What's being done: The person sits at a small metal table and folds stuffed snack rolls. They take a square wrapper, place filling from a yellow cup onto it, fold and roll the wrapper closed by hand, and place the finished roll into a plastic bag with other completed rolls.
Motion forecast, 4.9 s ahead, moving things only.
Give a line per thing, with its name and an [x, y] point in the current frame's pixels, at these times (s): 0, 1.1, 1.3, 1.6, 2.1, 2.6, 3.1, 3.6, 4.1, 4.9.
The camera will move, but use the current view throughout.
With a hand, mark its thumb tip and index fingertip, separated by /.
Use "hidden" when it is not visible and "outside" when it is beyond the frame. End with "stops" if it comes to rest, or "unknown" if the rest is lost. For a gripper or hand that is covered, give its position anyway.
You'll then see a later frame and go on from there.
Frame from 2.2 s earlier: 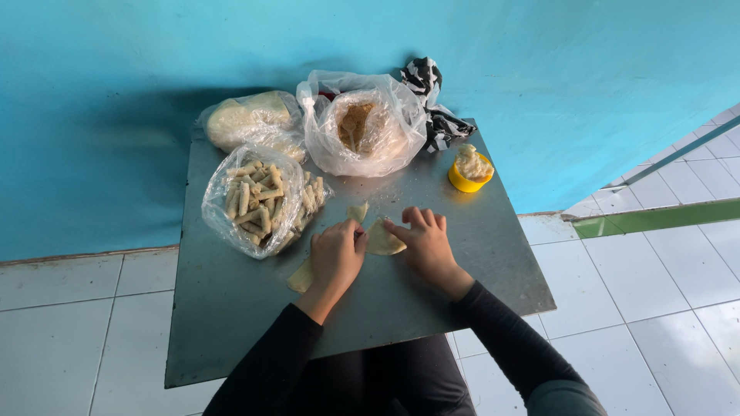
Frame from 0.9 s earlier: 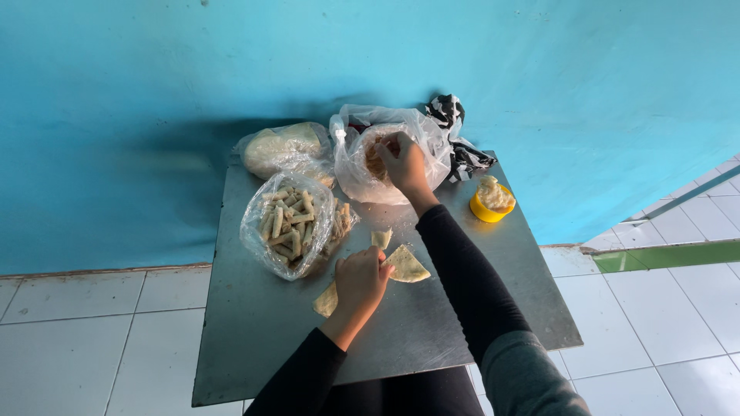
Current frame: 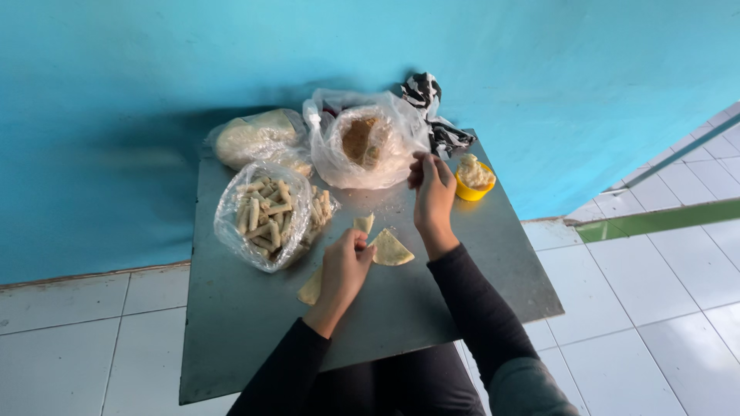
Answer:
triangular pastry wrapper: [390, 248] [387, 249] [388, 249] [387, 249] [389, 249] [389, 249] [384, 244] [382, 238] [381, 237] [377, 232]
small clear plastic spoon: [405, 161] [390, 258] [397, 262] [415, 259] [372, 140] hidden hidden hidden hidden hidden
left hand: [375, 247]/[364, 236] [368, 243]/[364, 236] [372, 248]/[364, 235] [378, 258]/[369, 235] [368, 242]/[369, 232] [377, 252]/[375, 238] [378, 264]/[378, 253] [380, 249]/[375, 248] [377, 249]/[371, 240] [371, 228]/[365, 226]
right hand: [429, 157]/[416, 155] [413, 270]/[403, 261] [422, 277]/[412, 269] [439, 274]/[431, 267] [371, 165]/[381, 133] [407, 261]/[413, 253] [390, 259]/[388, 247] [382, 244]/[386, 241] [388, 247]/[390, 238] [384, 232]/[391, 226]

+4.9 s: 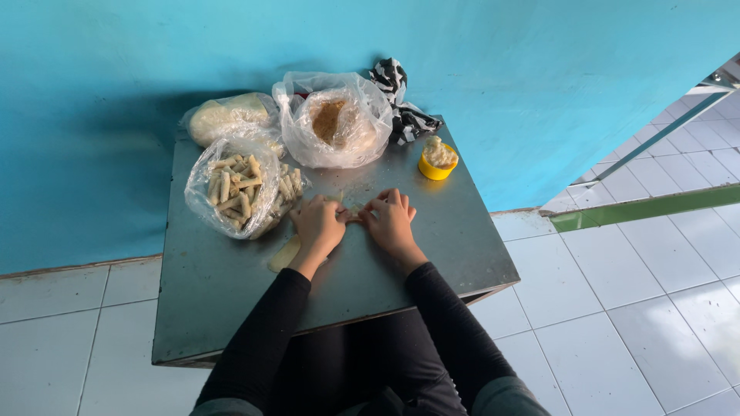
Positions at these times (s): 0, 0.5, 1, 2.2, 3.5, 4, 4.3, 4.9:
triangular pastry wrapper: hidden hidden hidden [282, 261] [358, 169] [364, 214] [362, 221] [373, 219]
left hand: [347, 213]/[341, 211] [349, 215]/[345, 213] [339, 198]/[337, 189] [289, 290]/[281, 282] [317, 274]/[310, 263] [351, 234]/[354, 220] [356, 239]/[358, 229] [370, 231]/[376, 224]
right hand: [359, 217]/[366, 210] [360, 220]/[363, 213] [354, 202]/[363, 193] [301, 263]/[281, 246] [361, 165]/[358, 146] [386, 218]/[366, 200] [374, 221]/[353, 205] [460, 180]/[443, 155]

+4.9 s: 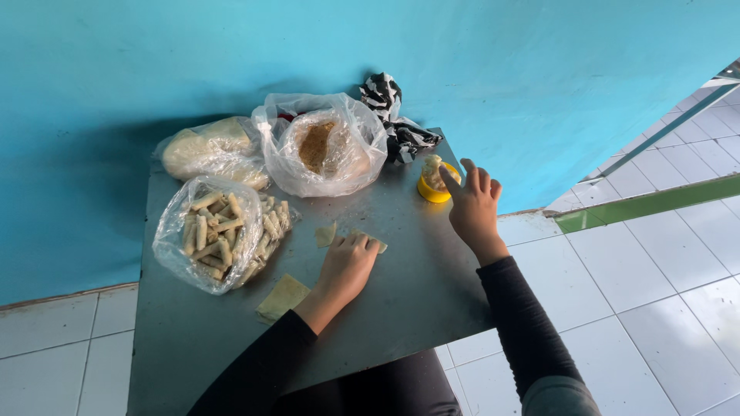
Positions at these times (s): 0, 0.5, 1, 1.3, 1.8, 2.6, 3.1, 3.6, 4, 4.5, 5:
small clear plastic spoon: hidden hidden hidden hidden hidden hidden [333, 148] [373, 213] [375, 246] [382, 258] [319, 138]
left hand: [368, 254]/[373, 246] [345, 257]/[337, 251] [347, 259]/[336, 258] [348, 257]/[336, 256] [348, 258]/[338, 256] [357, 260]/[346, 254] [353, 259]/[342, 256] [355, 255]/[346, 250] [348, 257]/[341, 246] [349, 254]/[343, 247] [354, 253]/[350, 252]
right hand: [462, 195]/[442, 169] [441, 210]/[417, 194] [386, 245]/[359, 230] [381, 251]/[353, 234] [402, 249]/[370, 236] [332, 148]/[333, 140] [355, 142]/[346, 144] [412, 207]/[399, 209] [405, 245]/[395, 245] [412, 277]/[399, 267] [345, 170]/[336, 146]

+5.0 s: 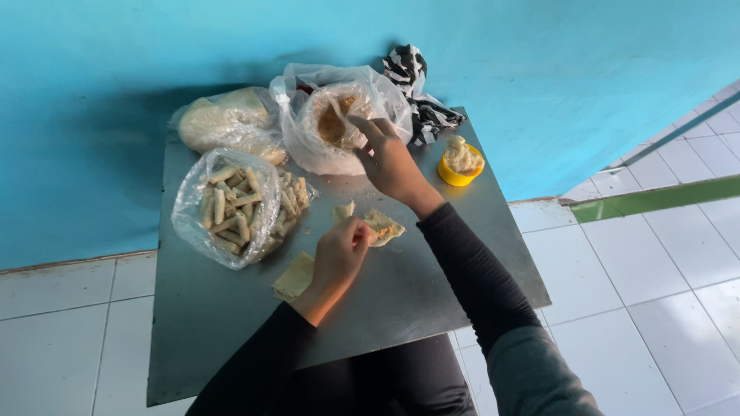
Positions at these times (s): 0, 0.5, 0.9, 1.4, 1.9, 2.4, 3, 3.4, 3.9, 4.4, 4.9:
triangular pastry wrapper: [383, 228] [382, 228] [381, 230] [375, 228] [369, 224] [370, 223] [370, 225] [370, 221] [367, 217] [364, 209] [354, 177]
left hand: [368, 232]/[365, 231] [370, 242]/[373, 238] [368, 242]/[371, 236] [367, 238]/[372, 232] [376, 241]/[368, 233] [364, 227]/[358, 228] [371, 231]/[364, 230] [370, 223]/[364, 220] [370, 220]/[358, 217] [352, 197]/[342, 191] [353, 181]/[342, 178]
right hand: [365, 146]/[356, 121] [403, 235]/[408, 226] [402, 232]/[404, 227] [387, 239]/[382, 227] [376, 235]/[375, 227] [366, 228]/[372, 222] [382, 234]/[384, 228] [382, 223]/[380, 217] [377, 219]/[378, 212] [366, 196]/[376, 189] [384, 170]/[388, 165]

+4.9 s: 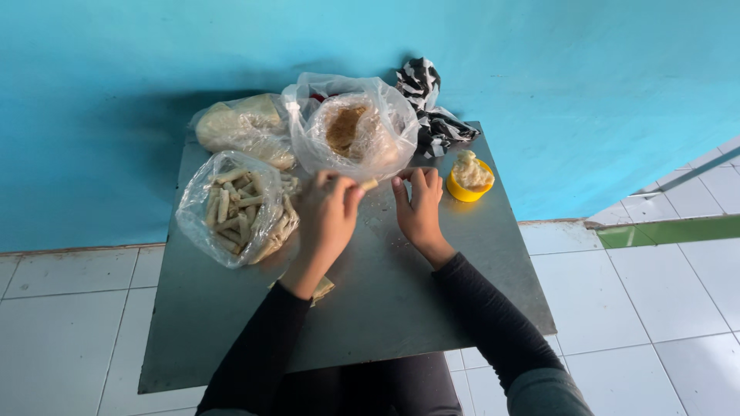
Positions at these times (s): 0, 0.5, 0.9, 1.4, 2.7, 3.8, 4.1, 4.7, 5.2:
triangular pastry wrapper: [363, 186] [287, 204] [211, 222] stops
triangular pastry wrapper: hidden [300, 277] [290, 276] [292, 274] [354, 227] [373, 234] [380, 240] stops
small wrapper scrap: hidden [348, 215] [357, 209] [357, 209] hidden [364, 204] [353, 205] [395, 218] [387, 218]
left hand: [362, 190]/[352, 187] [236, 218]/[222, 197] [298, 295]/[279, 280] [305, 296]/[273, 267] [336, 235]/[333, 231] [360, 211]/[359, 199] [360, 211]/[355, 202] [389, 230]/[383, 223] [382, 216]/[385, 215]
right hand: [395, 181]/[400, 176] [357, 212]/[351, 198] [312, 297]/[306, 281] [311, 262]/[313, 258] [375, 198]/[370, 204] [396, 248]/[389, 238] [407, 219]/[406, 207] [400, 223]/[404, 217] [396, 226]/[395, 216]

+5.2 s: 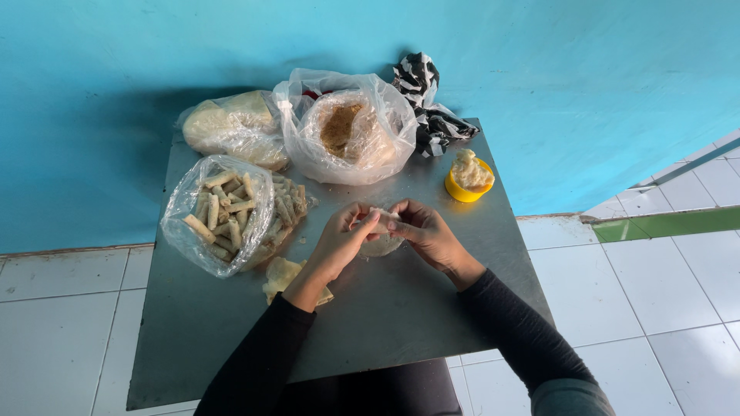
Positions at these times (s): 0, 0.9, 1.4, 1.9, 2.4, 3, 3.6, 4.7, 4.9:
small wrapper scrap: [383, 218] [391, 231] [381, 233] [373, 228] hidden hidden [327, 242] stops
left hand: [378, 217]/[381, 215] [333, 234]/[319, 228] [381, 231]/[382, 226] [375, 237]/[372, 223] [377, 237]/[373, 233] [380, 236]/[378, 234] [382, 275]/[382, 252] stops
right hand: [392, 228]/[391, 217] [391, 237]/[382, 214] [386, 245]/[382, 216] [386, 238]/[381, 220] [407, 221]/[408, 204] [470, 207]/[476, 176] [438, 233]/[411, 208] [393, 242]/[372, 226] [399, 235]/[379, 219]

